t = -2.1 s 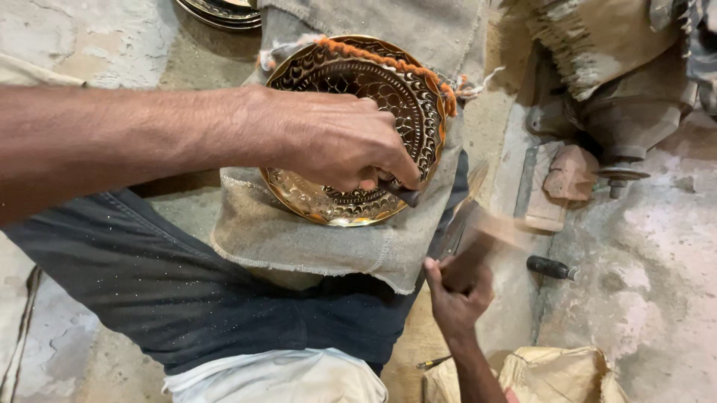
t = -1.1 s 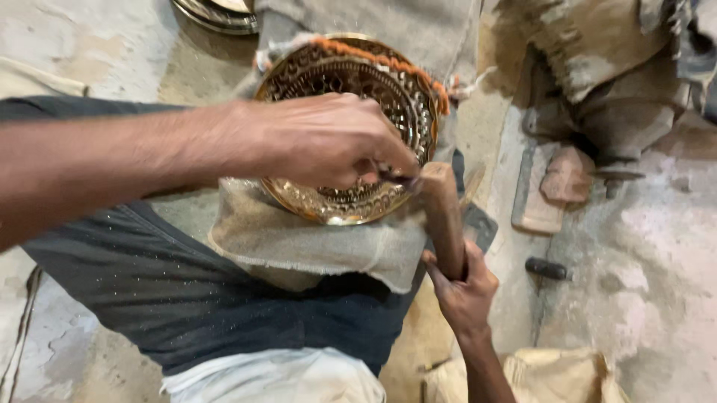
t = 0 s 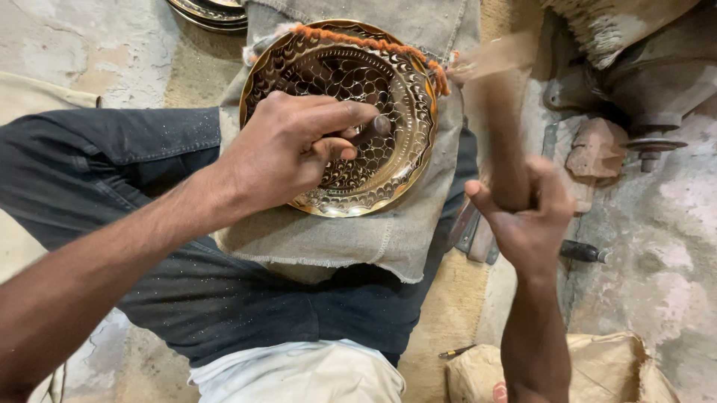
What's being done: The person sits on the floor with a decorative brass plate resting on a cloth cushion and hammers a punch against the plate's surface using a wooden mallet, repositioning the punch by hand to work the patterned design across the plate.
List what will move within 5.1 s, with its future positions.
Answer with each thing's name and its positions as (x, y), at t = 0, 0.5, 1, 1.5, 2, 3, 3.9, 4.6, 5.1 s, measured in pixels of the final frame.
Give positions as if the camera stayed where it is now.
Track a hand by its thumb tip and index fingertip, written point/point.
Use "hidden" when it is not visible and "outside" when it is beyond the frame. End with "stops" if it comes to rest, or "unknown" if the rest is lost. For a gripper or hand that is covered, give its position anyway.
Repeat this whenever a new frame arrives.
wooden mallet stick: (501, 129) (545, 106) (417, 134) (409, 120) (368, 71) (387, 69) (389, 67) (472, 34) (504, 133)
small metal punch: (370, 131) (369, 131) (358, 130) (346, 116) (290, 121) (295, 121) (296, 120) (288, 110) (297, 88)
left hand: (344, 139)/(375, 115) (332, 133)/(372, 111) (340, 139)/(374, 114) (328, 130)/(356, 109) (288, 146)/(289, 103) (297, 145)/(297, 103) (291, 152)/(301, 96) (295, 135)/(289, 85) (303, 118)/(317, 78)
right hand: (467, 182)/(512, 164) (460, 172)/(496, 150) (428, 197)/(455, 165) (420, 193)/(453, 148) (447, 146)/(447, 76) (486, 117)/(481, 80) (486, 143)/(488, 97) (482, 102)/(513, 60) (444, 246)/(461, 207)

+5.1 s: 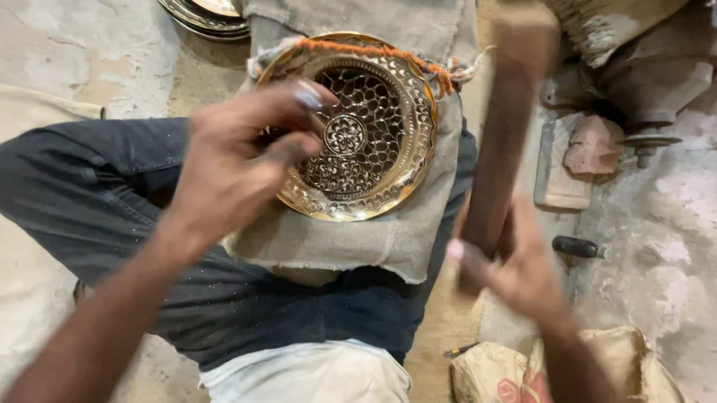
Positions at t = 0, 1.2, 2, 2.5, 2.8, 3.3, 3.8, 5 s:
wooden mallet stick: (504, 146) (410, 265) (439, 280) (395, 271) (425, 276) (389, 272) (450, 276) (416, 133)
small metal punch: (310, 110) (368, 191) (370, 193) (365, 196) (366, 197) (359, 204) hidden (354, 155)
left hand: (316, 136)/(330, 100) (338, 191)/(386, 176) (340, 193)/(386, 180) (340, 195)/(386, 184) (336, 191)/(378, 184) (329, 185)/(362, 193) (333, 138)/(377, 131) (338, 176)/(357, 135)
right hand: (449, 252)/(465, 215) (377, 319)/(389, 302) (388, 323)/(396, 302) (382, 324)/(386, 306) (377, 324)/(384, 308) (362, 328)/(373, 309) (398, 325)/(415, 297) (479, 198)/(471, 144)

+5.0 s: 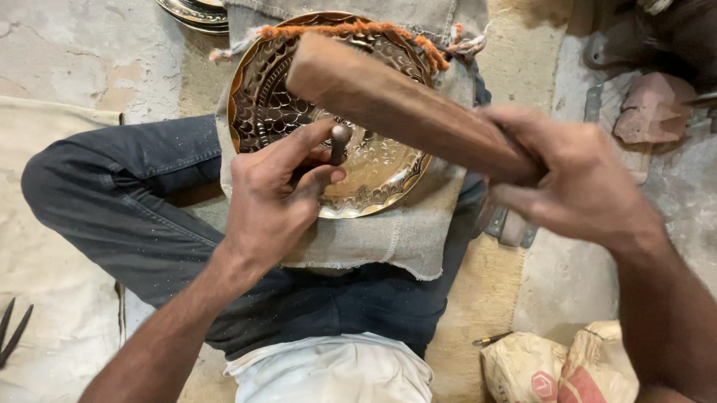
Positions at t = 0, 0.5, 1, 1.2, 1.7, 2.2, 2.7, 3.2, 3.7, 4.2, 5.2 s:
wooden mallet stick: (414, 112) (426, 91) (408, 117) (406, 108) (392, 111) (405, 101) (484, 96) (409, 119) (478, 79) (397, 127) (497, 102)
small metal punch: (338, 144) (338, 145) (340, 143) (340, 145) (340, 146) (319, 131) (337, 136) (328, 137) (341, 141) (335, 145) (348, 139)
left hand: (324, 168)/(338, 122) (325, 168)/(337, 131) (332, 169)/(339, 137) (323, 166)/(342, 130) (316, 166)/(340, 134) (318, 152)/(321, 118) (325, 154)/(336, 116) (326, 158)/(337, 116) (319, 158)/(342, 118) (311, 154)/(344, 120) (323, 143)/(353, 122)
right hand: (492, 183)/(479, 120) (488, 174)/(490, 113) (495, 200)/(492, 144) (489, 196)/(484, 143) (471, 169)/(462, 128) (477, 165)/(478, 123) (452, 178)/(471, 126) (467, 173)/(469, 134) (440, 172)/(463, 143) (458, 187)/(454, 142) (462, 192)/(503, 159)

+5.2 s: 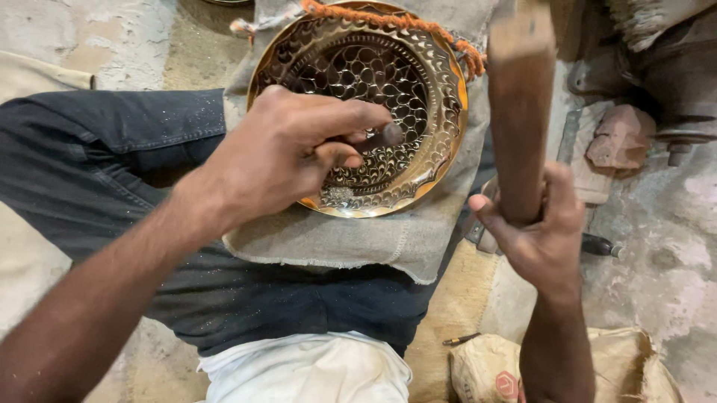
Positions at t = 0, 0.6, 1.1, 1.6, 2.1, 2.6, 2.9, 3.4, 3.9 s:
wooden mallet stick: (520, 118) (462, 144) (581, 124) (455, 158) (503, 156) (498, 163) (470, 155) (549, 193) (547, 237)
small metal punch: (381, 139) (377, 141) (382, 141) (369, 141) (381, 142) (384, 142) (382, 141) (395, 142) (397, 147)
left hand: (352, 140)/(391, 123) (339, 139)/(387, 117) (336, 139)/(387, 117) (333, 137)/(385, 123) (332, 139)/(388, 122) (331, 134)/(386, 125) (346, 138)/(394, 118) (353, 133)/(406, 123) (351, 142)/(406, 129)
right hand: (474, 201)/(518, 174) (488, 193)/(503, 163) (477, 195)/(493, 180) (470, 200)/(487, 180) (466, 207)/(509, 190) (463, 213)/(498, 186) (478, 205)/(506, 181) (469, 274)/(495, 239) (461, 298)/(456, 275)

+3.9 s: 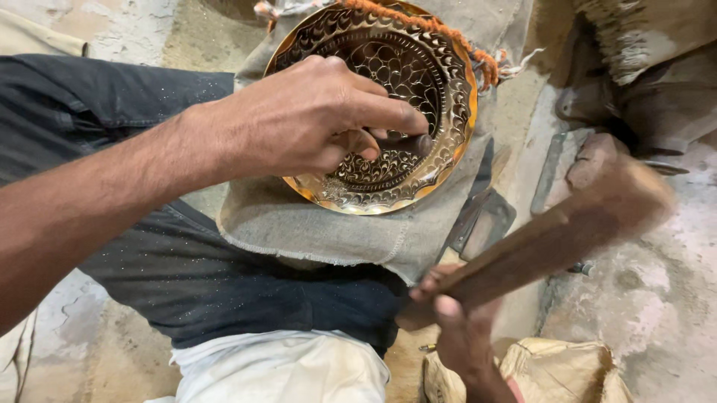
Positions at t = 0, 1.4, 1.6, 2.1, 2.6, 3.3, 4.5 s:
wooden mallet stick: (538, 246) (458, 240) (447, 228) (558, 243) (576, 176) (554, 97) (434, 84)
small metal punch: (408, 144) (408, 146) (408, 146) (414, 137) (368, 6) (393, 141) (376, 138)
left hand: (361, 136)/(418, 127) (359, 140)/(420, 133) (366, 140)/(422, 134) (376, 134)/(423, 123) (365, 61)/(378, 19) (380, 173)/(406, 134) (377, 160)/(381, 127)
right hand: (452, 300)/(447, 279) (423, 294)/(442, 270) (425, 294)/(439, 275) (463, 294)/(460, 268) (456, 246)/(486, 235) (488, 176)/(534, 150) (529, 152)/(527, 87)

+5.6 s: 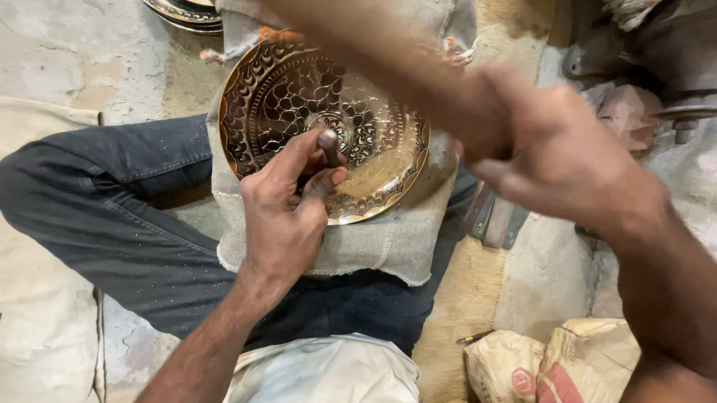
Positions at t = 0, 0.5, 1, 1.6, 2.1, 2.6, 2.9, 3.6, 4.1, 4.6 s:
wooden mallet stick: (392, 62) (377, 120) (402, 130) (530, 84) (455, 93) (504, 76) (416, 136) (413, 137) (393, 127) (397, 62)
small metal punch: (330, 148) (332, 155) (350, 160) (366, 157) (365, 154) (366, 158) (350, 157) (357, 162) (357, 170) (278, 166)
left hand: (325, 173)/(330, 141) (334, 172)/(333, 133) (347, 180)/(355, 144) (361, 180)/(372, 139) (358, 175)/(369, 141) (357, 178)/(373, 137) (355, 179)/(363, 145) (355, 181)/(362, 147) (350, 186)/(360, 147) (291, 186)/(278, 141)
right hand: (486, 156)/(472, 98) (483, 161)/(471, 118) (476, 184)/(471, 145) (475, 178)/(516, 135) (469, 181)/(492, 130) (476, 182)/(495, 142) (468, 200)/(471, 161) (464, 207)/(476, 163) (444, 191)/(450, 147) (409, 178)/(424, 138)

